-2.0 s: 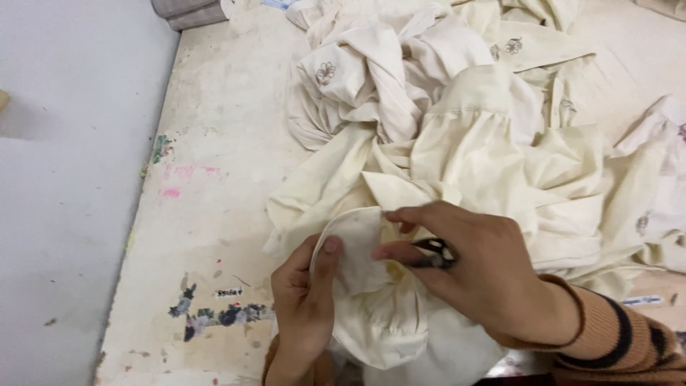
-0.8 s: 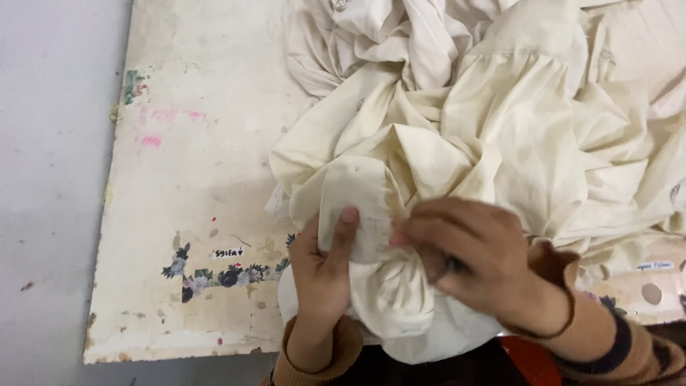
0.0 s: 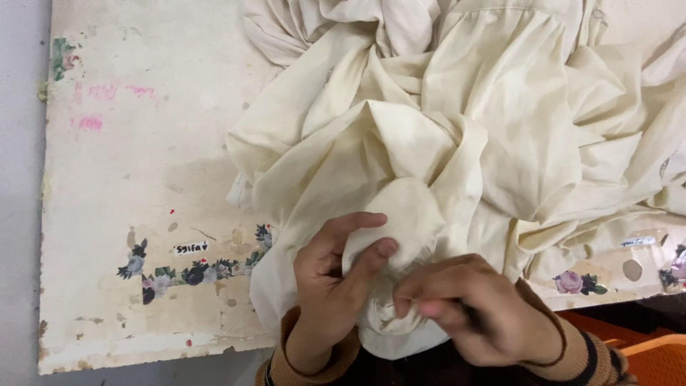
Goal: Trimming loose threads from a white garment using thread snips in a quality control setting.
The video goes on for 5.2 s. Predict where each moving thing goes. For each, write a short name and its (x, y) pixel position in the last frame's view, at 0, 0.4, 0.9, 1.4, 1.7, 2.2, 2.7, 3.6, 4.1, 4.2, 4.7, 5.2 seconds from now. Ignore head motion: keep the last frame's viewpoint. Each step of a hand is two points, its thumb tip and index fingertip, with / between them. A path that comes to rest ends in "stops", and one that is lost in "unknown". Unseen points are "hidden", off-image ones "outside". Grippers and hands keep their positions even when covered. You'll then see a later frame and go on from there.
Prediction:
cream blouse with gathered cuffs: (429, 166) (432, 168) (445, 165) (459, 207) (475, 197) (463, 181) (444, 145) (429, 160) (453, 187) (459, 155) (462, 193) (467, 193)
black and teal thread snips: (472, 316) (491, 314) (445, 246) (547, 142) (653, 68) (524, 118) outside (425, 74) (514, 82) (644, 4) (669, 120) (562, 81)
left hand: (386, 241)/(381, 227) (376, 236)/(384, 226) (397, 244)/(395, 230) (399, 192)/(379, 116) (434, 186)/(379, 63) (387, 83)/outside outside outside (387, 138)/outside (342, 145)/(357, 45) outside (407, 69)/outside
right hand: (455, 287)/(444, 292) (454, 356)/(465, 295) (454, 233)/(441, 229) (480, 132)/(482, 115) (546, 79)/(531, 65) (439, 108)/(460, 56) outside (421, 56)/(403, 53) (432, 142)/(432, 114) (510, 53)/(504, 57) (454, 151)/(556, 48) (449, 63)/(454, 36)

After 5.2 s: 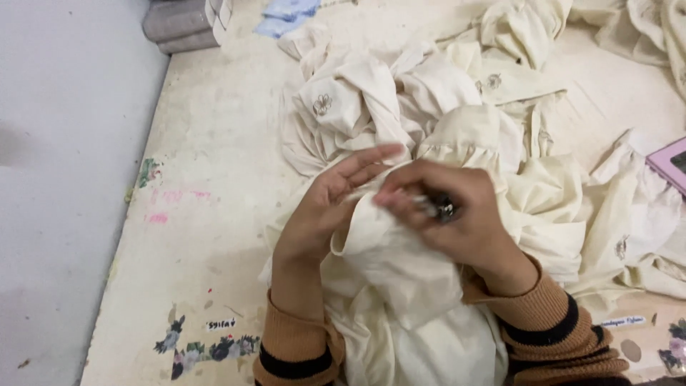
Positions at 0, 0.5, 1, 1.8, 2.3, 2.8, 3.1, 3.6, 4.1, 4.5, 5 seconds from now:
cream blouse with gathered cuffs: (407, 263) (421, 259) (427, 250) (404, 295) (401, 271) (423, 279) (437, 286) (425, 275) (429, 299) (443, 232) (443, 225)
black and teal thread snips: (439, 207) (459, 204) (496, 171) (383, 259) (454, 246) (483, 280) (484, 232) (481, 247) (485, 249) (574, 320) (534, 312)
left hand: (367, 203)/(386, 148) (375, 182)/(372, 186) (385, 204)/(386, 174) (305, 175)/(320, 163) (389, 222)/(393, 202) (403, 241)/(400, 233) (409, 252)/(415, 244) (400, 240)/(403, 246) (422, 258)/(413, 245) (407, 297)/(422, 324) (421, 286)/(433, 300)
right hand: (388, 199)/(389, 188) (393, 188)/(406, 180) (444, 146)/(441, 149) (379, 248)/(349, 249) (408, 214)/(415, 201) (420, 246)/(422, 222) (418, 229)/(412, 226) (458, 230)/(425, 236) (428, 250)/(418, 259) (495, 284)/(494, 259) (437, 278)/(443, 257)

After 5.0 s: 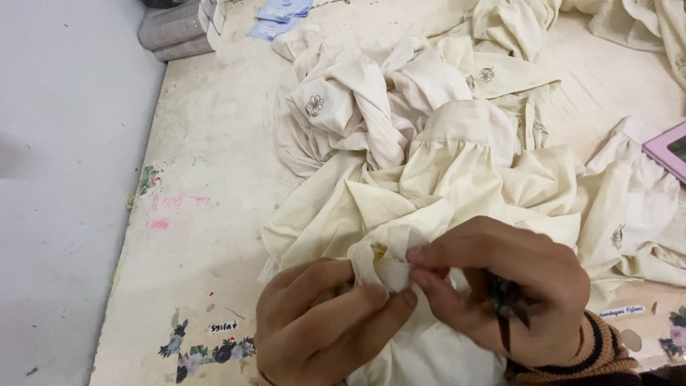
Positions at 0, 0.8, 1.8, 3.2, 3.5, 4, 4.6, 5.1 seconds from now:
cream blouse with gathered cuffs: (418, 220) (404, 207) (399, 228) (393, 251) (395, 247) (406, 246) (452, 258) (437, 268)
black and teal thread snips: (505, 302) (421, 230) (485, 246) (406, 204) (460, 205) (416, 166) (529, 176) outside
left hand: (398, 281)/(408, 293) (380, 251)/(382, 256) (356, 235)/(368, 257) (315, 217)/(349, 234) (236, 227)/(238, 222) (364, 271)/(344, 245) (303, 266)/(332, 252) (200, 208)/(217, 243)
right hand: (414, 272)/(418, 251) (442, 219)/(425, 216) (431, 244)/(439, 210) (401, 212)/(396, 195) (463, 212)/(440, 181) (406, 192)/(405, 150) (675, 132)/(653, 82) (587, 190)/(613, 162)

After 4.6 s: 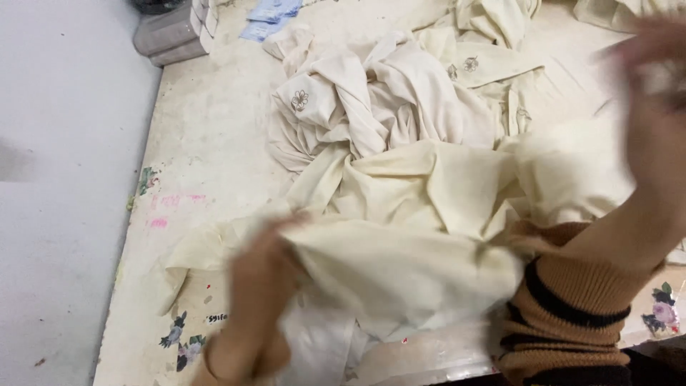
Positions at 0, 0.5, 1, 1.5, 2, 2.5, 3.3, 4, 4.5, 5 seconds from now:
cream blouse with gathered cuffs: (413, 231) (387, 234) (324, 192) (392, 175) (359, 180) (358, 199) (348, 181) (345, 184) (346, 172) (348, 186)
black and teal thread snips: (482, 151) (639, 152) (427, 172) (492, 160) (441, 114) (436, 187) (353, 203) (439, 216) (413, 262) (416, 250)
left hand: (278, 245)/(306, 232) (169, 187)/(187, 219) (213, 166)/(222, 162) (296, 185)/(309, 170) (230, 169)/(253, 148) (297, 164)/(355, 164) (299, 256)/(286, 222) (317, 213)/(346, 235) (326, 222)/(352, 213) (350, 242)/(312, 285)
right hand: (609, 102)/(584, 56) (527, 158)/(549, 131) (395, 202)/(401, 176) (450, 174)/(458, 147) (401, 132)/(408, 128) (394, 157)/(404, 166) (357, 200)/(349, 191) (368, 202)/(376, 189) (359, 206)/(359, 198) (354, 242)/(365, 252)

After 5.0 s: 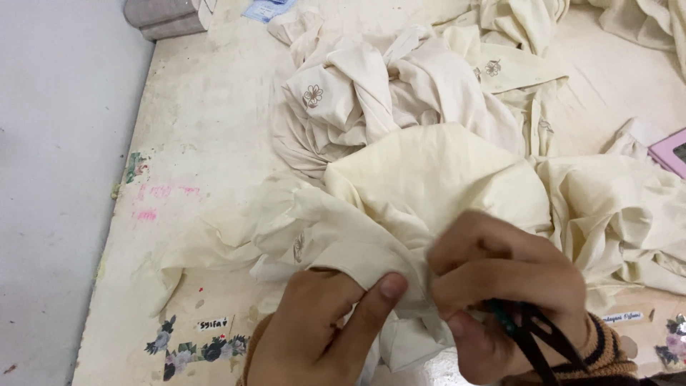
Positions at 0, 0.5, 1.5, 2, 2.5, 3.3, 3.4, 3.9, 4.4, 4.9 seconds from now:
cream blouse with gathered cuffs: (407, 220) (399, 232) (418, 231) (405, 226) (408, 228) (409, 223) (409, 223) (402, 209) (407, 211) (425, 219)
black and teal thread snips: (525, 332) (514, 285) (541, 347) (480, 269) (601, 323) (434, 274) (441, 279) (446, 286) (483, 303) (489, 323)
left hand: (397, 281)/(350, 329) (360, 273)/(298, 335) (375, 261)/(334, 316) (381, 269)/(338, 318) (348, 231)/(355, 277) (334, 233)/(351, 268) (335, 234)/(351, 269) (339, 236)/(339, 273) (402, 294)/(416, 264) (397, 259)/(403, 269)
right hand: (445, 317)/(437, 312) (520, 305)/(494, 248) (452, 308)/(464, 291) (469, 283)/(461, 243) (546, 313)/(554, 258) (453, 251)/(434, 250) (455, 244)/(437, 252) (405, 306)/(408, 226) (442, 280)/(415, 251) (412, 287)/(432, 255)

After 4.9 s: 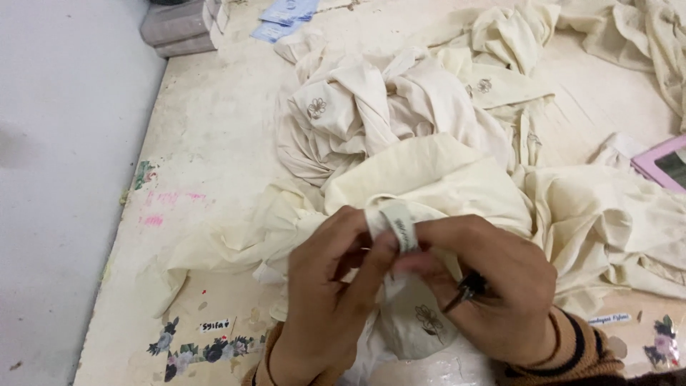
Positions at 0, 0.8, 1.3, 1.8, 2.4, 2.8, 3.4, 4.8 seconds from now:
cream blouse with gathered cuffs: (413, 204) (411, 204) (412, 205) (416, 206) (408, 220) (390, 230) (408, 214) (406, 211)
black and teal thread snips: (466, 289) (454, 261) (523, 257) (468, 259) (470, 244) (468, 227) (459, 247) (474, 286)
left hand: (389, 236)/(394, 247) (391, 262)/(404, 253) (408, 285)/(407, 269) (415, 273)/(398, 274) (415, 268)/(400, 238) (345, 233)/(356, 253) (375, 249)/(382, 228) (401, 263)/(402, 255)
right hand: (402, 262)/(419, 234) (452, 248)/(447, 232) (502, 283)/(503, 224) (468, 263)/(432, 246) (422, 269)/(431, 201) (403, 226)/(398, 207) (451, 258)/(434, 233) (440, 262)/(417, 236)

